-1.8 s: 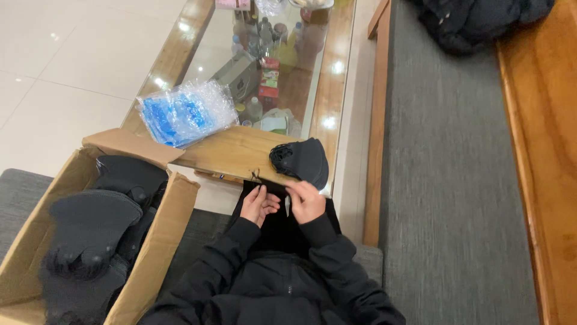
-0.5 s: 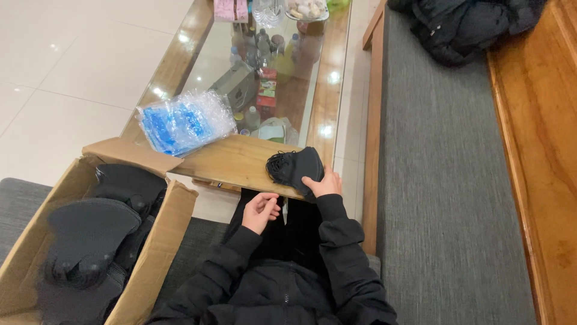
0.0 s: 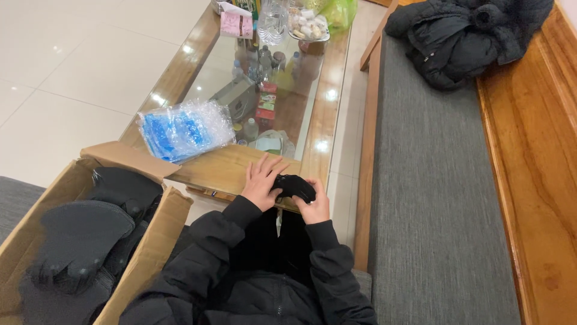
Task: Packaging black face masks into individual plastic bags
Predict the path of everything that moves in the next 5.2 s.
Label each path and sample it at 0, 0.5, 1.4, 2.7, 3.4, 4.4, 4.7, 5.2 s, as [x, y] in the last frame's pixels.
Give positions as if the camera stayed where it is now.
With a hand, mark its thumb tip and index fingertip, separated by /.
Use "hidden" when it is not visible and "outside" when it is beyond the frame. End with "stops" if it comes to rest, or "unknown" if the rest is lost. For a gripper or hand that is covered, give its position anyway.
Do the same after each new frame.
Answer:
left hand: [282, 191]/[288, 164] [291, 193]/[296, 172] [287, 196]/[295, 160] [291, 194]/[303, 173] [297, 192]/[290, 160] [288, 182]/[254, 164] [287, 184]/[269, 171] [274, 172]/[282, 179]
right hand: [292, 197]/[304, 182] [296, 197]/[306, 182] [296, 196]/[305, 185] [303, 198]/[303, 185] [308, 191]/[316, 182] [304, 192]/[312, 188] [290, 198]/[298, 189] [293, 198]/[300, 187]

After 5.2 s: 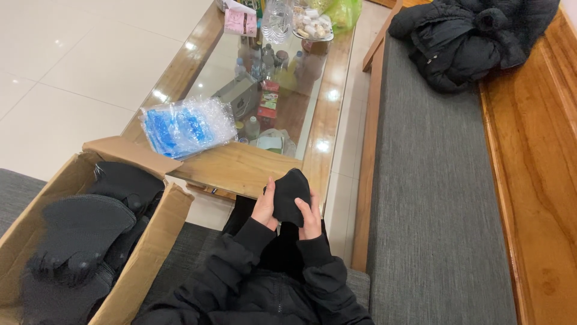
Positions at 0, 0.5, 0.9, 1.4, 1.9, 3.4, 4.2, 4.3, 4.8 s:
stack of black face masks: [291, 196] [299, 195] [300, 197] [302, 196] [326, 192] [302, 193] [298, 190] [301, 191] [341, 205]
clear plastic bag with blue print: hidden hidden hidden [201, 123] [273, 176] [280, 168] [289, 179] [293, 178] [346, 184]
clear plastic bag with blue print: hidden hidden hidden [199, 123] [269, 175] [274, 163] [275, 166] [278, 163] [276, 157]
left hand: [276, 173]/[283, 180] [276, 172]/[270, 167] [210, 139]/[207, 128] [198, 124]/[194, 114] [294, 223]/[288, 193] [288, 187]/[288, 187] [256, 178]/[255, 151] [263, 174]/[257, 156] [257, 168]/[250, 151]
right hand: [295, 199]/[301, 188] [304, 195]/[308, 197] [307, 197]/[309, 194] [307, 198]/[311, 193] [329, 193]/[336, 191] [299, 188]/[307, 183] [300, 188]/[309, 180] [305, 188]/[313, 179] [354, 191]/[345, 193]

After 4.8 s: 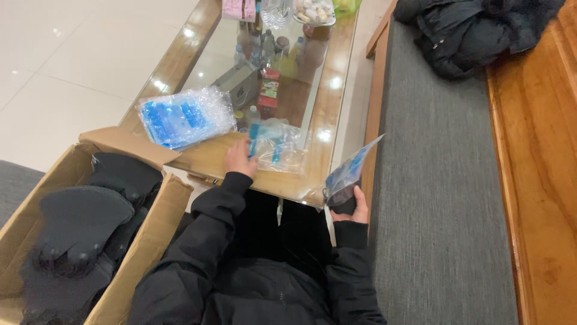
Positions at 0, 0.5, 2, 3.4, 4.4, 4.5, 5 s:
stack of black face masks: [342, 196] [325, 185] [309, 190] [320, 197] [302, 183] [298, 181] [297, 180]
clear plastic bag with blue print: [347, 174] [320, 171] [306, 189] [316, 195] [301, 185] [297, 182] [299, 180]
clear plastic bag with blue print: [277, 147] [204, 127] stops
left hand: [257, 158]/[250, 141] [222, 142]/[186, 126] [284, 199]/[276, 178] [284, 217]/[284, 180] [278, 197]/[267, 144] [289, 198]/[287, 147] [295, 182]/[301, 162]
right hand: [355, 182]/[346, 183] [336, 183]/[341, 176] [322, 192]/[333, 180] [328, 208]/[344, 176] [305, 199]/[338, 163] [301, 197]/[331, 160] [304, 188]/[322, 163]

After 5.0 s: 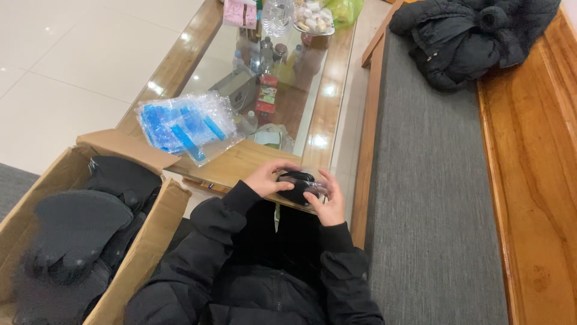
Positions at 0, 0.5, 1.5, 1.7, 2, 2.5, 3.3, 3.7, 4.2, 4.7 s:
stack of black face masks: [298, 186] [331, 193] [412, 255] stops
clear plastic bag with blue print: [299, 186] [332, 192] [413, 255] stops
stack of black face masks: [78, 228] [78, 228] [78, 228] [78, 228] [78, 228] [78, 228] [87, 231] [60, 234] [262, 196] [295, 184]
left hand: [294, 188]/[301, 168] [310, 203]/[309, 167] unknown
right hand: [303, 194]/[321, 169] [332, 198]/[351, 186] [424, 270]/[435, 296] [418, 273]/[429, 284] [333, 217]/[332, 215] [280, 234]/[276, 231] [281, 236]/[275, 235] [281, 237]/[276, 236] [276, 211]/[290, 179] [299, 192]/[305, 181]

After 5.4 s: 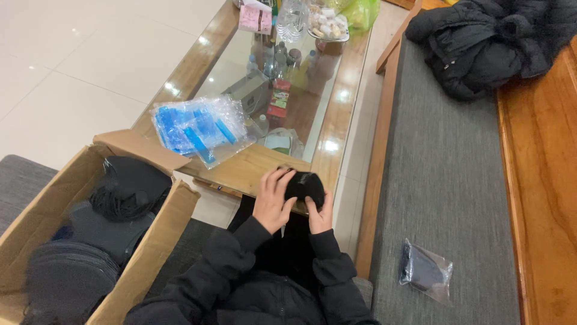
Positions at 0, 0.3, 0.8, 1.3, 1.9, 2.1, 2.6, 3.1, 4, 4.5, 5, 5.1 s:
stack of black face masks: [302, 188] [293, 194] [275, 209] [273, 211] [267, 205] [265, 204] [266, 203] [268, 205] [273, 215] [268, 209] stops
black face mask: hidden hidden hidden hidden [278, 206] [306, 192] [317, 196] [315, 196] [320, 199] stops
black face mask: hidden hidden hidden hidden hidden hidden hidden hidden hidden [277, 208] [292, 209] [311, 195]
left hand: [297, 198]/[296, 177] [298, 218]/[295, 208] [283, 217]/[282, 208] [283, 216]/[276, 206] [279, 213]/[274, 202] [275, 213]/[275, 205] [272, 210]/[272, 203] [276, 211]/[274, 201] [285, 226]/[280, 214] [281, 218]/[275, 208] [278, 217]/[277, 207] [275, 216]/[278, 211]
right hand: [309, 196]/[315, 190] [304, 205]/[313, 196] [283, 217]/[304, 204] [289, 220]/[295, 208] [292, 214]/[293, 212] [312, 205]/[315, 204] [319, 207]/[331, 198] [316, 207]/[328, 195] [291, 202]/[294, 190] [289, 214]/[293, 205] [304, 214]/[305, 209] [315, 211]/[317, 208]

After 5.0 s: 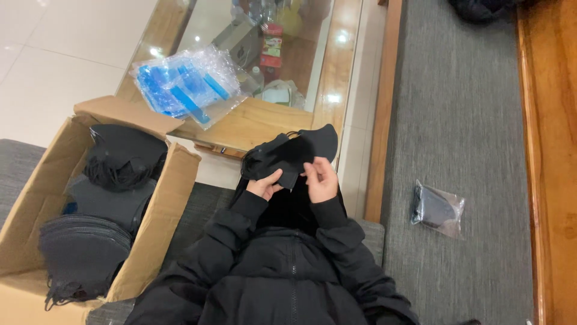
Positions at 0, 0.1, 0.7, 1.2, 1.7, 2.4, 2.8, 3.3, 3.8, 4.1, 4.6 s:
black face mask: [292, 155] [311, 139] [315, 139] [314, 139] [318, 140] [318, 140] [318, 140] [318, 140] [318, 140] hidden hidden
black face mask: hidden hidden hidden hidden hidden hidden hidden [278, 155] [306, 135] [315, 138] [317, 139]
left hand: [281, 169]/[279, 160] [278, 169]/[280, 163] [274, 167]/[277, 160] [276, 166]/[274, 161] [285, 173]/[281, 165] [290, 182]/[288, 172] [291, 180]/[288, 170] [283, 168]/[279, 161] [276, 169]/[277, 161] [274, 166]/[275, 157] [276, 166]/[280, 161]
right hand: [308, 163]/[308, 158] [318, 159]/[320, 156] [325, 156]/[337, 151] [322, 157]/[329, 147] [291, 170]/[302, 150] [294, 155]/[299, 137] [293, 155]/[294, 149] [288, 172]/[290, 164] [316, 157]/[317, 154] [325, 156]/[329, 153] [324, 154]/[334, 146]

